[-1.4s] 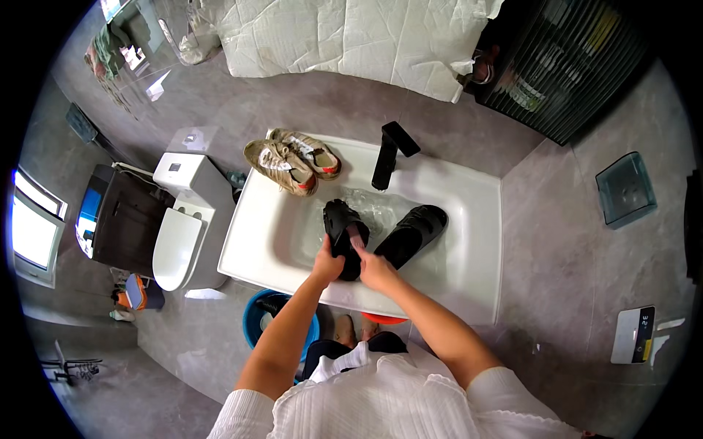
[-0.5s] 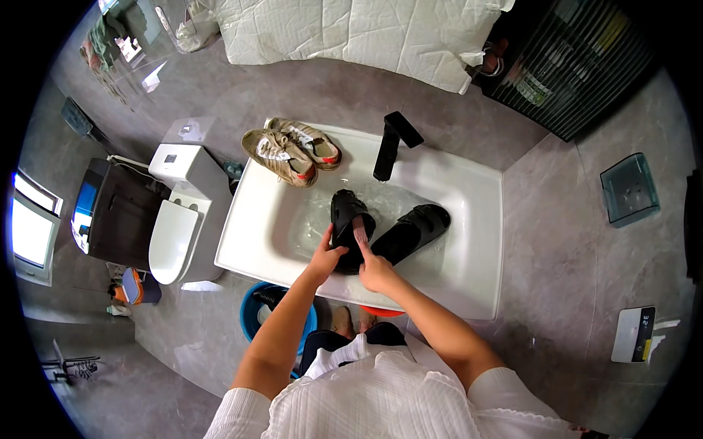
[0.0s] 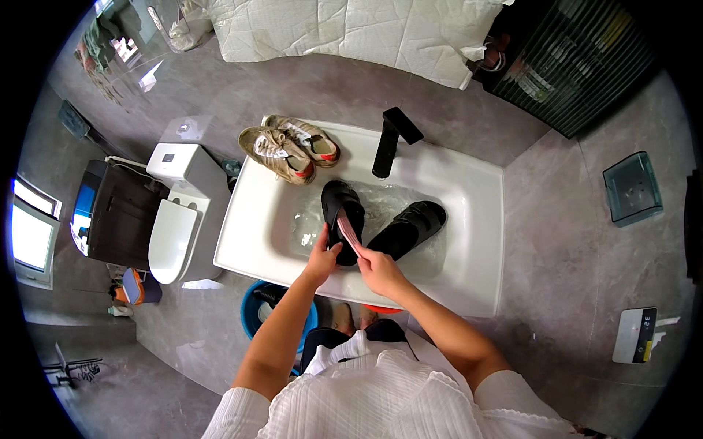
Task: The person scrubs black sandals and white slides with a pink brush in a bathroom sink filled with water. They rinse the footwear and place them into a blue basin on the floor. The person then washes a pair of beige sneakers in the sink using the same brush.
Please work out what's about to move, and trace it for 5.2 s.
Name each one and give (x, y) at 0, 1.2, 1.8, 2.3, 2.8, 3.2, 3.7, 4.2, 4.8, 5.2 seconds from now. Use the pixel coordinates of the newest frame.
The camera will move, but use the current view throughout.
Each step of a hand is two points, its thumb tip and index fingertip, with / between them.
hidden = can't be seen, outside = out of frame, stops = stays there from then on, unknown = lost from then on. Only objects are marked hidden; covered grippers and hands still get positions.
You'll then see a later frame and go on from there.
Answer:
black strap sandal: (343, 219) (338, 215) (333, 226) (332, 227) (331, 216) (333, 217) (346, 220) (369, 212) (370, 210) (355, 215)
pink scrub brush: (349, 234) (378, 226) (353, 218) (341, 220) (336, 242) (317, 247) (399, 214) (460, 231) (498, 242) (498, 242)
left hand: (340, 245)/(326, 224) (330, 247)/(311, 219) (329, 255)/(314, 220) (328, 257)/(312, 221) (307, 237)/(300, 224) (292, 229)/(310, 229) (339, 251)/(313, 217) (367, 245)/(359, 206) (369, 239)/(363, 198) (340, 244)/(356, 206)
right hand: (359, 258)/(356, 244) (397, 256)/(392, 238) (373, 245)/(370, 235) (358, 248)/(352, 236) (363, 274)/(356, 258) (353, 279)/(344, 263) (419, 253)/(425, 230) (458, 259)/(458, 254) (421, 248)/(438, 237) (408, 242)/(428, 230)

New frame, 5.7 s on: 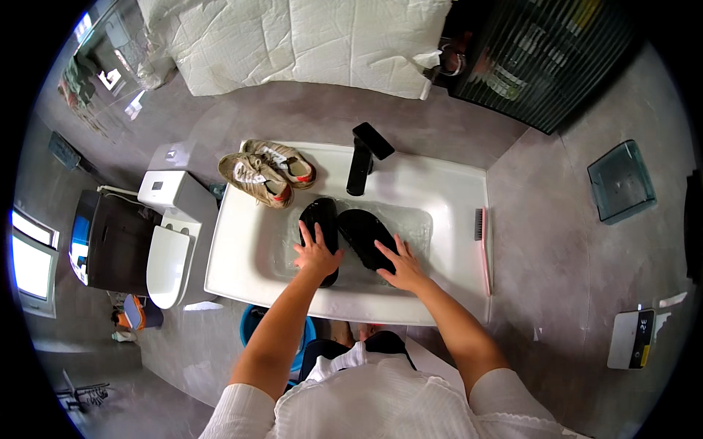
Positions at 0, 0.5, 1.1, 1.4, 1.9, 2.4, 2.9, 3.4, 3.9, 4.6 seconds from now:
black strap sandal: (321, 233) (320, 235) (309, 237) (308, 234) (317, 238) (309, 245) (229, 306) (222, 408) (276, 431) (292, 428)
black strap sandal: (368, 238) (362, 233) (363, 233) (356, 232) (365, 229) (358, 226) (312, 245) (218, 371) (267, 408) (289, 397)
left hand: (340, 255)/(316, 224) (341, 255)/(316, 226) (348, 252)/(308, 230) (348, 252)/(307, 232) (344, 246)/(299, 231) (314, 245)/(292, 236) (229, 317)/(217, 292) (232, 412)/(223, 403) (286, 423)/(281, 433) (307, 417)/(302, 434)
right hand: (379, 273)/(377, 242) (376, 267)/(373, 236) (381, 262)/(373, 234) (377, 263)/(367, 237) (390, 261)/(376, 230) (388, 262)/(377, 223) (337, 270)/(329, 230) (229, 376)/(223, 361) (269, 411)/(265, 400) (295, 397)/(284, 392)

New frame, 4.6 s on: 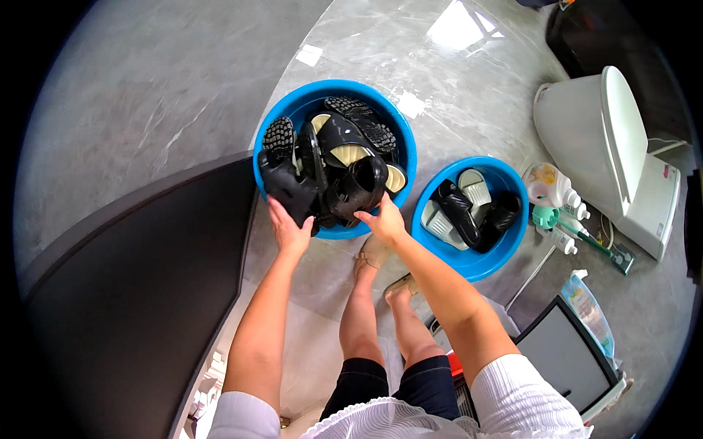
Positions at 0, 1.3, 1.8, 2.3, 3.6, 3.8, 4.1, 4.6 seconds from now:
black strap sandal: (288, 187) (281, 178) (276, 161) (269, 166) (293, 181) stops
black strap sandal: (357, 189) (359, 195) (354, 194) (354, 195) (331, 198) stops
black ribbed slide: (458, 213) (458, 213) (458, 213) (458, 213) (458, 213) (458, 213) (457, 212) (552, 254)
black ribbed slide: (499, 221) (499, 221) (499, 221) (499, 221) (499, 221) (496, 213) (486, 218) (577, 295)
left hand: (307, 218)/(266, 194) (289, 192)/(262, 177) (295, 190)/(256, 167) (305, 196)/(278, 172) (449, 238)/(437, 228) (458, 225)/(447, 230) (454, 224)/(449, 226) (522, 281)/(527, 261)
right hand: (361, 215)/(374, 191) (375, 195)/(398, 170) (362, 193)/(380, 165) (375, 204)/(394, 174) (473, 243)/(494, 236) (480, 233)/(499, 230) (482, 236)/(484, 236) (556, 313)/(553, 305)

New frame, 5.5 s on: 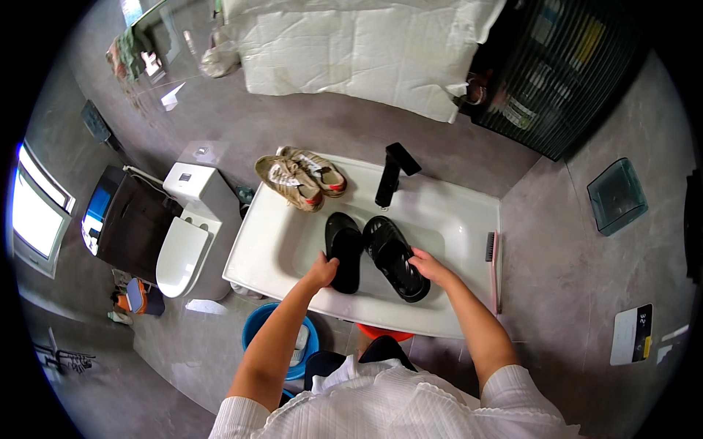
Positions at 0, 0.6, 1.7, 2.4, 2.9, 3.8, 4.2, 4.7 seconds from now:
pink scrub brush: (493, 269) (493, 269) (491, 257) (412, 250) (426, 253) (425, 230) (432, 258) (415, 247)
black ribbed slide: (344, 251) (348, 236) (370, 231) stops
black ribbed slide: (395, 258) (387, 252) (398, 259) (387, 256) (377, 253) (392, 243) (378, 252) (374, 259)
left hand: (337, 258)/(328, 252) (358, 270)/(344, 249) (394, 268)/(373, 258) (393, 271)/(381, 245) (371, 242)/(373, 245) (401, 239)/(397, 252) (394, 264)/(388, 256) (389, 261)/(385, 269)
right hand: (406, 261)/(402, 248) (392, 281)/(401, 242) (484, 274)/(494, 259) (418, 273)/(416, 253) (423, 271)/(426, 257) (432, 246)/(428, 231) (430, 273)/(431, 262) (421, 268)/(420, 250)

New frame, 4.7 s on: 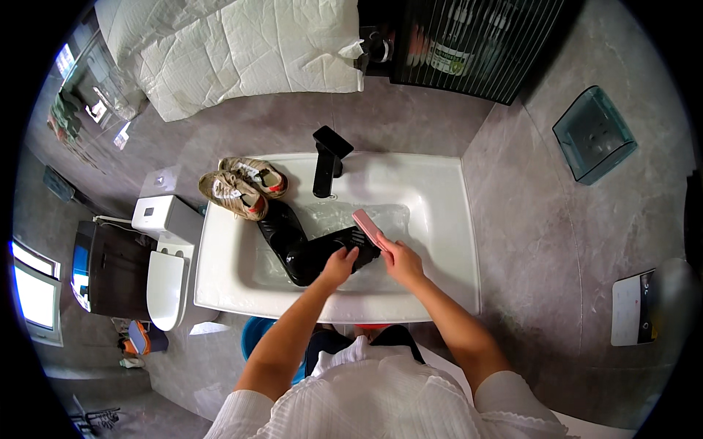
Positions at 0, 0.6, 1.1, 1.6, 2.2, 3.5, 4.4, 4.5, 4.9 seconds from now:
pink scrub brush: (371, 232) (388, 237) (392, 241) (359, 252) (351, 258) (371, 246) (388, 234) stops
black ribbed slide: (334, 252) (346, 257) (349, 248) (356, 249) (355, 248) (352, 242) stops
left hand: (350, 250)/(349, 259) (333, 261)/(314, 245) (340, 255)/(325, 249) (348, 264)/(341, 250) (334, 253)/(336, 249) (346, 280)/(333, 245) (337, 275)/(327, 245) (329, 270)/(321, 248) (320, 254)/(320, 243)
right hand: (385, 251)/(380, 232) (399, 260)/(394, 240) (403, 273)/(398, 249) (364, 267)/(362, 248) (362, 282)/(357, 262) (381, 272)/(375, 258) (392, 257)/(387, 241) (392, 260)/(389, 242) (387, 262)/(385, 243)

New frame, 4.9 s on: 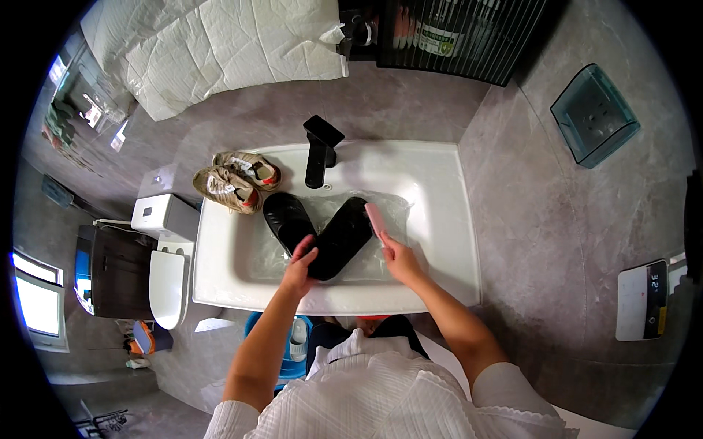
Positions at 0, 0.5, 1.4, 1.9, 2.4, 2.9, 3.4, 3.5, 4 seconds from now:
pink scrub brush: (378, 226) (344, 238) (369, 232) (341, 236) (351, 226) (388, 222) (304, 257) (306, 251) (296, 234)
black ribbed slide: (289, 224) (289, 224) (289, 224) (271, 233) (304, 240) (296, 244) (279, 246) (282, 251) (262, 248)
black ribbed slide: (341, 237) (343, 238) (358, 239) (355, 236) (369, 220) (384, 238) stops
left hand: (314, 246)/(313, 236) (311, 244)/(319, 237) (335, 268)/(328, 248) (309, 257)/(280, 242) (328, 259)/(311, 232) (311, 263)/(296, 237) (300, 264)/(280, 249) (301, 267)/(285, 252) (303, 270)/(285, 246)
right hand: (382, 252)/(379, 233) (364, 267)/(353, 248) (384, 258)/(375, 238) (351, 267)/(354, 232) (351, 258)/(371, 221) (399, 251)/(396, 222) (331, 276)/(314, 260) (326, 272)/(310, 257) (307, 251)/(299, 237)

